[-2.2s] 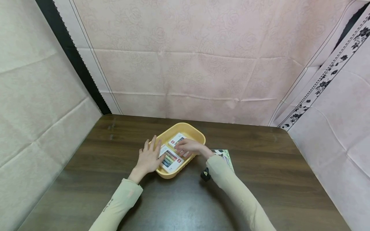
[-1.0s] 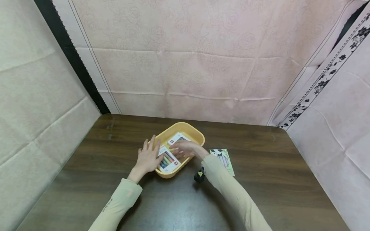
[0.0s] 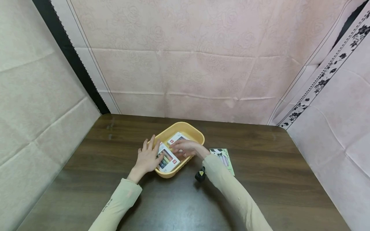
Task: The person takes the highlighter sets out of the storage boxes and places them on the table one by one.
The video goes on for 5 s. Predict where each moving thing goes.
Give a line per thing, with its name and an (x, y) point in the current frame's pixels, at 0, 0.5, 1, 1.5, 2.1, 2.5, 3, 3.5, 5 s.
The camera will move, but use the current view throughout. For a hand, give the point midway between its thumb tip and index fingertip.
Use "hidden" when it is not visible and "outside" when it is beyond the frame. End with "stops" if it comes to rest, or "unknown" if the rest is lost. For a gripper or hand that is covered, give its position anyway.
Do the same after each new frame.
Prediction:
white highlighter box: (166, 158) (166, 158) (166, 158) (166, 158) (166, 157) (167, 155) (169, 154) (172, 153) (179, 148)
right hand: (170, 148) (169, 151) (169, 152) (169, 152) (170, 151) (171, 149) (174, 147) (177, 146) (185, 142)

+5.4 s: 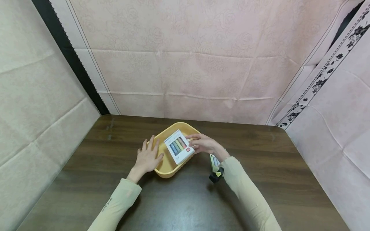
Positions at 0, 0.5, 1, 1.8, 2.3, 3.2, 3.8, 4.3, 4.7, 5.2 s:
white highlighter box: (179, 147) (181, 146) (184, 145) (192, 147) (198, 148) (206, 152) (214, 153) (218, 155) (220, 157) (222, 159)
right hand: (186, 141) (188, 140) (191, 141) (200, 142) (205, 144) (214, 148) (222, 150) (225, 152) (228, 153) (230, 156)

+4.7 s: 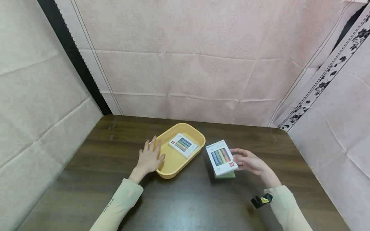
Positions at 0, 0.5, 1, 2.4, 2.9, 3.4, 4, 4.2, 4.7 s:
white highlighter box: (221, 158) (224, 160) (227, 163) (240, 164) stops
right hand: (230, 155) (232, 157) (236, 159) (247, 162) stops

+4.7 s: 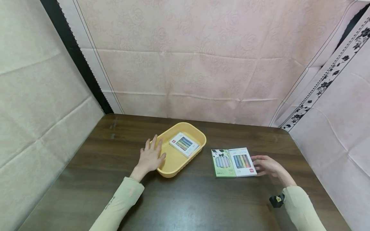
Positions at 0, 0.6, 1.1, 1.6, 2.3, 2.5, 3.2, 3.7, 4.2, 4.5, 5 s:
right hand: (250, 161) (250, 162) (251, 162) (252, 161) (250, 158) (248, 157) (236, 153) (227, 150) (218, 146) (214, 144) (206, 141)

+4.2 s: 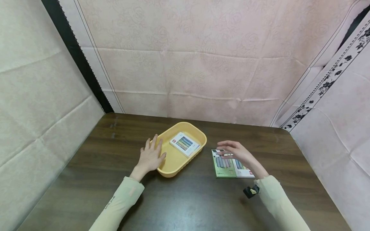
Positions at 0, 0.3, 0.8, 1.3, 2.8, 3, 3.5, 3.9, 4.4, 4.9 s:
white highlighter box: (185, 144) (185, 144) (185, 144) (185, 144) (185, 144) (185, 144) (184, 144) (182, 147) (174, 154) (169, 158)
right hand: (219, 146) (215, 144) (206, 141) (199, 139) (187, 136) (187, 136) (187, 135) (186, 137) (177, 142) (172, 146)

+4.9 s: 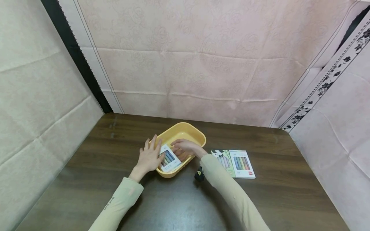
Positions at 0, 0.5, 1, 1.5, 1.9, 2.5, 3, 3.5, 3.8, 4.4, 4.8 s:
white highlighter box: (168, 158) (168, 158) (168, 158) (168, 158) (168, 157) (168, 157) (167, 157) (170, 154) (172, 153) (174, 152) (176, 152)
right hand: (171, 146) (171, 146) (171, 147) (170, 148) (170, 149) (170, 151) (169, 150) (172, 147) (174, 146) (177, 144) (178, 143)

